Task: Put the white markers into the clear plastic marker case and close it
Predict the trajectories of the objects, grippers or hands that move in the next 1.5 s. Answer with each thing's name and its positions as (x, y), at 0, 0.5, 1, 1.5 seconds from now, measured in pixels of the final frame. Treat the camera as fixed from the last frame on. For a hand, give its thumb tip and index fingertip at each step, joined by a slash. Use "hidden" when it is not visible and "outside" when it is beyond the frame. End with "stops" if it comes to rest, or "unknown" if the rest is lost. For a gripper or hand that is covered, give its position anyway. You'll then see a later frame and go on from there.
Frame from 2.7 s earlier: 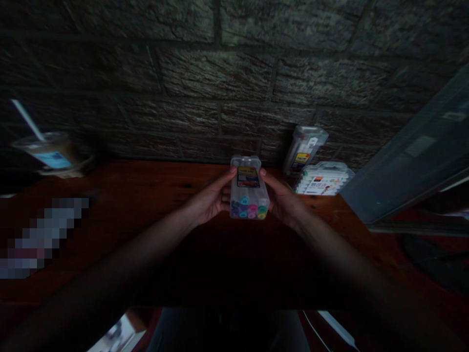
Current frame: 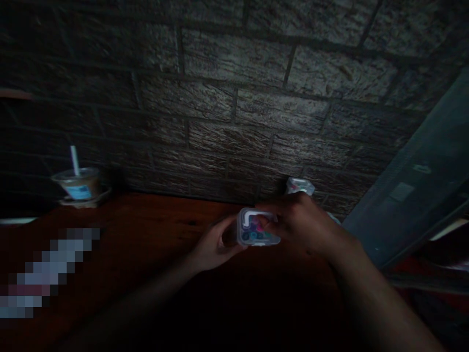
clear plastic case of white markers: (254, 229) (242, 220) (247, 234) (251, 239)
left hand: (247, 248)/(246, 217) (237, 235)/(238, 211) (237, 240)/(237, 214) (241, 245)/(242, 219)
right hand: (260, 221)/(254, 220) (266, 224)/(248, 226) (276, 258)/(238, 249) (282, 252)/(250, 233)

